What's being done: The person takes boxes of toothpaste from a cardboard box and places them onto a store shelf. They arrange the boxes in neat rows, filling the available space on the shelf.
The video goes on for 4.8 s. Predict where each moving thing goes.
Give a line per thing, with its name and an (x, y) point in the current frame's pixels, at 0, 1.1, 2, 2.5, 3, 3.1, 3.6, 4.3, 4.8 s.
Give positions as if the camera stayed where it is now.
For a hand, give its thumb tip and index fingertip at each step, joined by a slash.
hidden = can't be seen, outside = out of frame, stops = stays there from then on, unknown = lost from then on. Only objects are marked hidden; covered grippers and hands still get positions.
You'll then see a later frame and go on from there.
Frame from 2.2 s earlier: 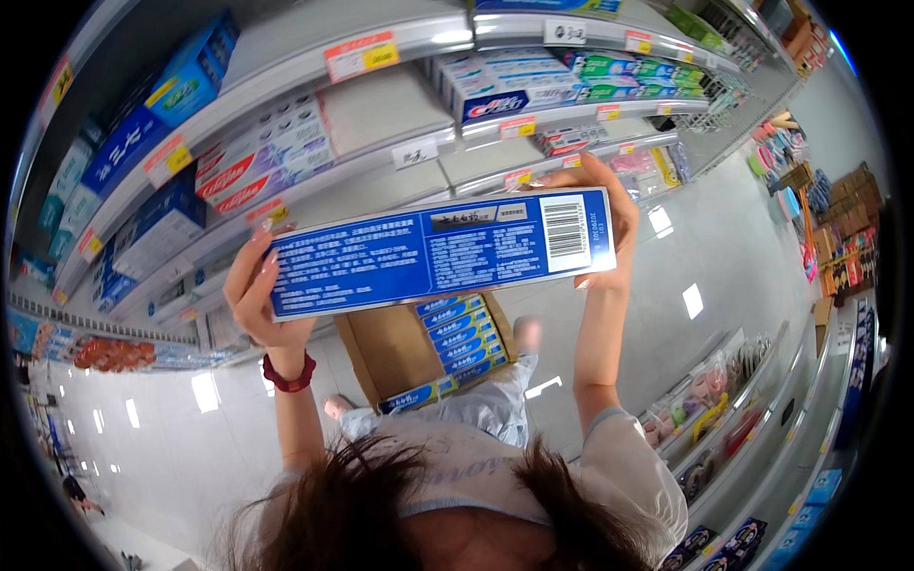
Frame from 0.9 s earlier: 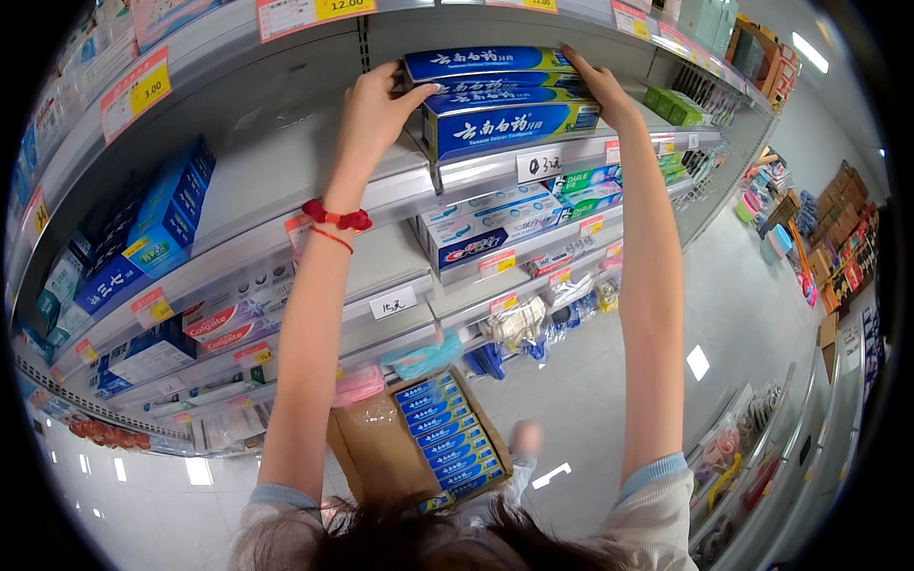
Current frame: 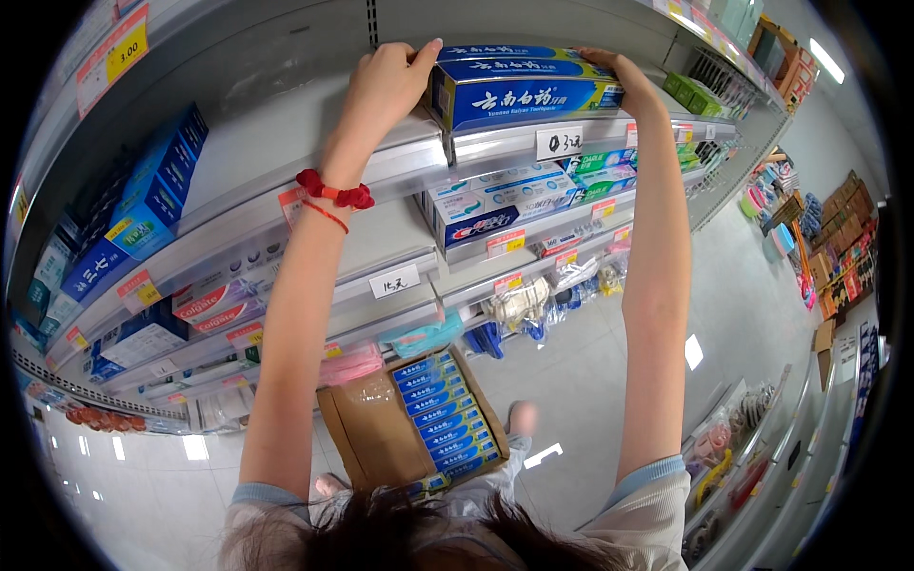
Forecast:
blue Yunnan Baiyao toothpaste box: (426, 485) (426, 485) (418, 490) (406, 480) (373, 451) (365, 448) (383, 427) (518, 103) (502, 6)
left hand: (438, 44)/(414, 80) (396, 362)/(403, 353) (388, 526)/(393, 526) (382, 498)/(363, 486) (349, 460)/(325, 429) (343, 454)/(314, 423) (322, 427)/(272, 409) (414, 90)/(368, 11) (466, 37)/(434, 12)
right hand: (589, 50)/(576, 49) (509, 312)/(509, 299) (447, 481)/(453, 471) (434, 471)/(442, 460) (452, 424)/(448, 397) (452, 417)/(448, 386) (529, 429)/(528, 318) (672, 80)/(658, 43) (594, 10)/(594, 11)

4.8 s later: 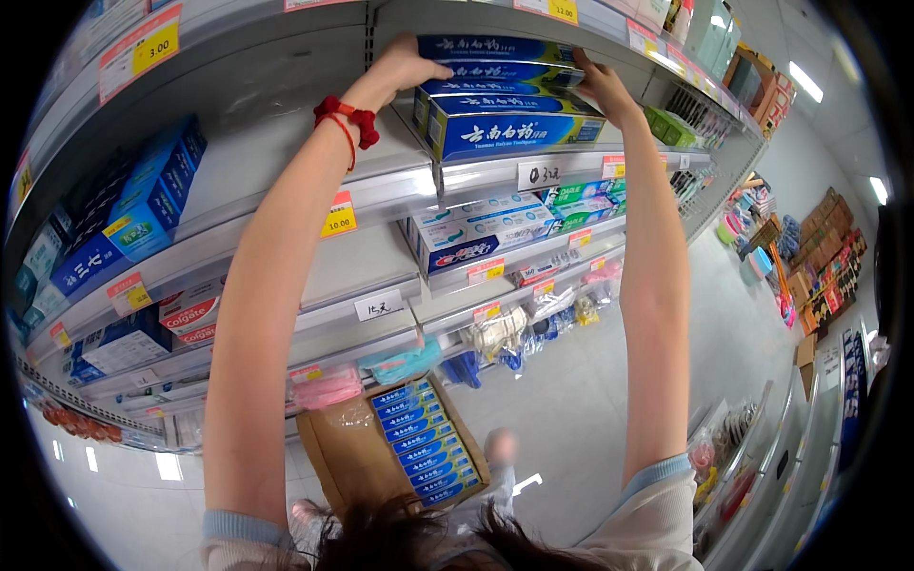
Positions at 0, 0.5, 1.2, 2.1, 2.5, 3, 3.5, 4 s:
blue Yunnan Baiyao toothpaste box: (497, 50) (479, 69) (477, 74) hidden hidden hidden hidden hidden
blue Yunnan Baiyao toothpaste box: (446, 482) (446, 482) (446, 482) (446, 482) (446, 482) (446, 482) (430, 486) (419, 491)
left hand: (457, 73)/(429, 47) (457, 73)/(419, 83) (428, 70)/(415, 95) (311, 469)/(319, 441) (358, 506)/(358, 508) (407, 508)/(400, 505) (418, 509)/(409, 502) (396, 509)/(392, 502)
right hand: (577, 49)/(576, 49) (546, 77)/(559, 82) (547, 78)/(564, 77) (536, 334)/(527, 315) (450, 480)/(454, 475) (468, 484)/(476, 474) (456, 484)/(470, 470) (449, 492)/(450, 473)

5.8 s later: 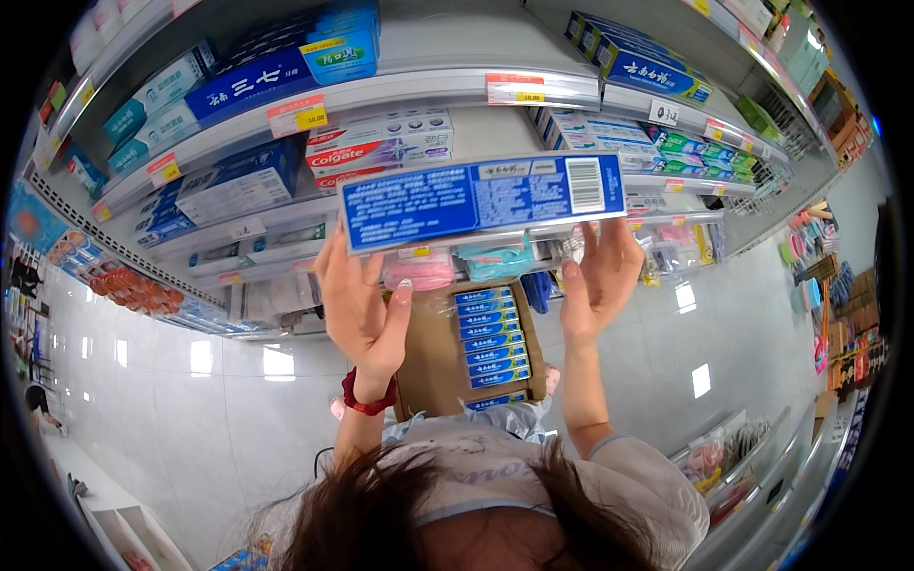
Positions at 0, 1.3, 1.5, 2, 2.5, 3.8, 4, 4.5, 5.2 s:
blue Yunnan Baiyao toothpaste box: (483, 201) (512, 102) (499, 71) (479, 44) (472, 39) (473, 48) stops
left hand: (406, 284)/(338, 229) (419, 188)/(382, 121) (425, 154)/(391, 92) (419, 107)/(390, 46) (415, 98)/(379, 43) (413, 178)/(399, 136) (438, 304)/(442, 298) (465, 413)/(460, 407) (463, 409)/(461, 405)
right hand: (570, 261)/(618, 218) (589, 175)/(631, 137) (579, 137)/(609, 99) (559, 92)/(571, 49) (551, 76)/(567, 36) (565, 181)/(571, 142) (533, 305)/(531, 290) (509, 400)/(520, 396) (514, 392)/(516, 392)

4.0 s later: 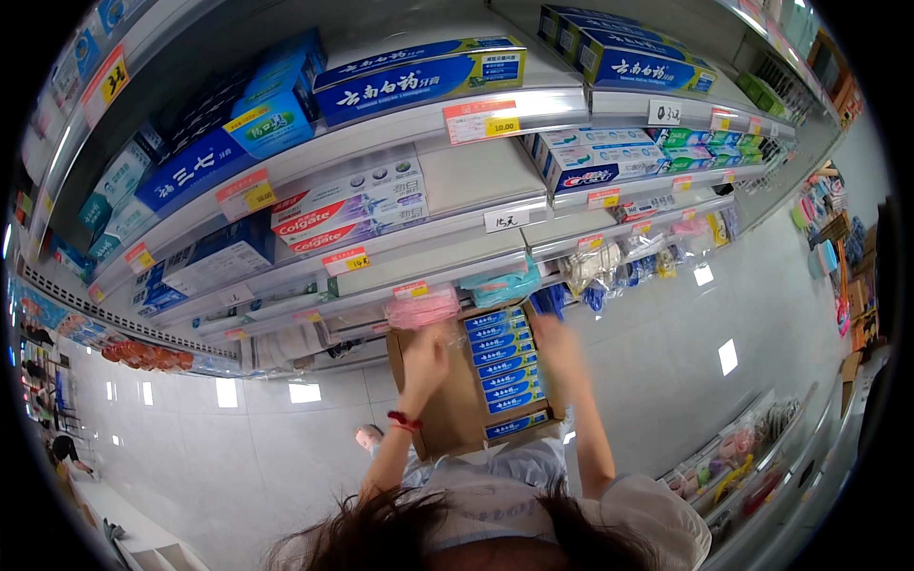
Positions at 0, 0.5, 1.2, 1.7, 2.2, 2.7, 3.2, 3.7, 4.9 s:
blue Yunnan Baiyao toothpaste box: (517, 424) (511, 430) (510, 422) (464, 383) (432, 298) (363, 12) (392, 42) (392, 49) (398, 59)
left hand: (441, 347)/(444, 341) (487, 439)/(482, 433) (485, 433)/(483, 429) (437, 399)/(430, 383) (360, 351)/(332, 312) (293, 115)/(270, 53) (331, 80)/(326, 57) (337, 80)/(329, 70) (344, 77)/(339, 66)
right hand: (540, 337)/(537, 321) (531, 421)/(542, 414) (535, 413)/(537, 411) (500, 395)/(505, 371) (535, 333)/(562, 280) (538, 91)/(566, 16) (511, 49)/(514, 23) (515, 48)/(512, 37) (506, 53)/(504, 34)

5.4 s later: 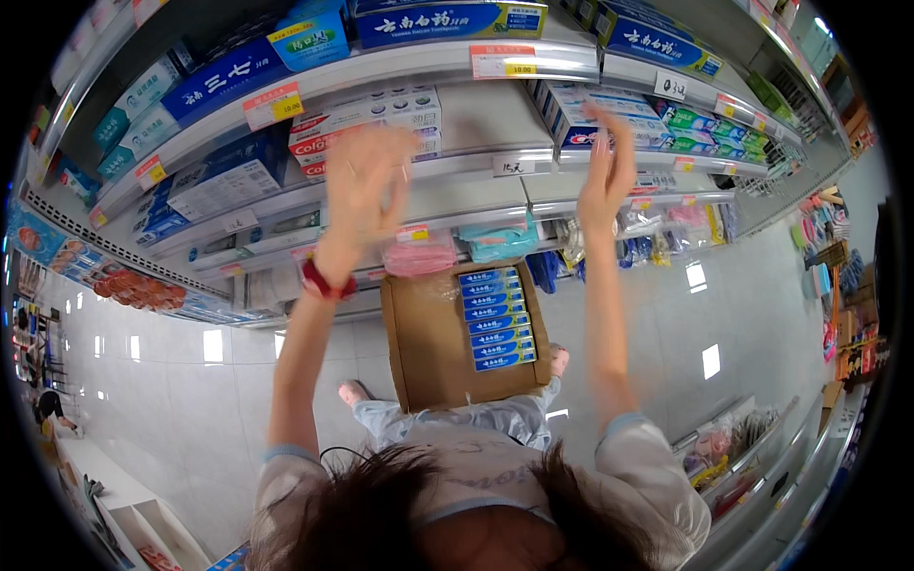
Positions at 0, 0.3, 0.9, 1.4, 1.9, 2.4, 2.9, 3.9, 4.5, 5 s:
blue Yunnan Baiyao toothpaste box: (504, 361) (504, 361) (504, 361) (503, 357) (504, 359) (475, 347) (436, 259) outside outside outside
left hand: (403, 173)/(415, 151) (455, 358)/(459, 352) (471, 369)/(462, 359) (484, 373)/(471, 359) (484, 378)/(471, 366) (450, 363)/(439, 355) (411, 289)/(392, 276) outside outside outside
right hand: (588, 142)/(589, 117) (519, 372)/(520, 360) (515, 363)/(521, 355) (516, 360)/(532, 354) (517, 367)/(535, 357) (501, 358)/(511, 346) (495, 296)/(515, 248) outside outside outside

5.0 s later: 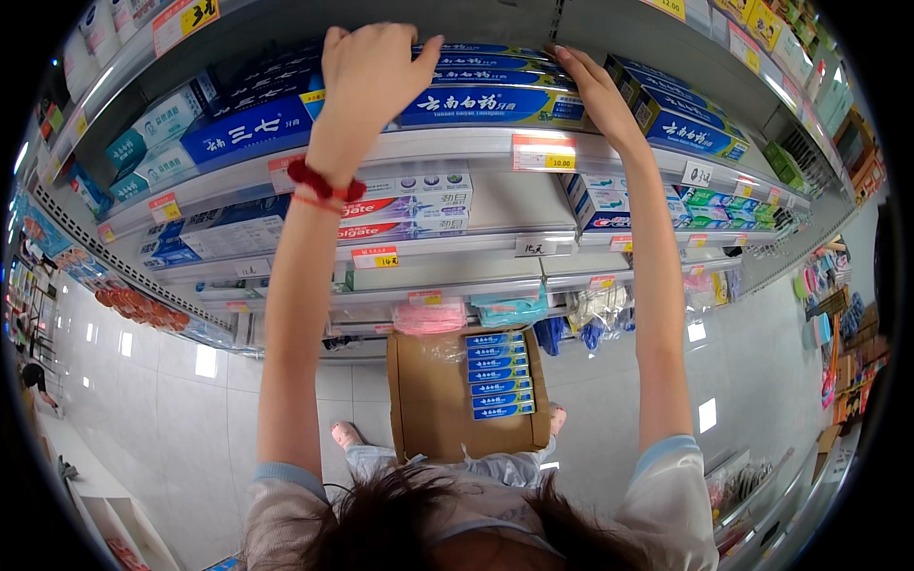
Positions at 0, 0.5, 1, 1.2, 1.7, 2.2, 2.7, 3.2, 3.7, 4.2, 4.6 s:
blue Yunnan Baiyao toothpaste box: (488, 50) (488, 52) (488, 53) (487, 52) (487, 53) (478, 53) (468, 50) hidden hidden hidden hidden
left hand: (437, 50)/(407, 46) (437, 45)/(415, 55) (428, 46)/(409, 72) (429, 44)/(407, 71) (418, 53)/(417, 56) (416, 23)/(411, 29) (362, 45)/(354, 40) (349, 47)/(353, 31) (427, 398)/(433, 385) (473, 429)/(464, 418) (467, 431)/(465, 420)
right hand: (565, 54)/(555, 48) (570, 52)/(555, 54) (573, 46)/(558, 55) (575, 47)/(562, 58) (568, 50)/(547, 52) (550, 68)/(544, 54) (544, 64)/(543, 56) (559, 66)/(564, 52) (542, 407)/(545, 397) (515, 422)/(530, 406) (510, 417)/(518, 416)

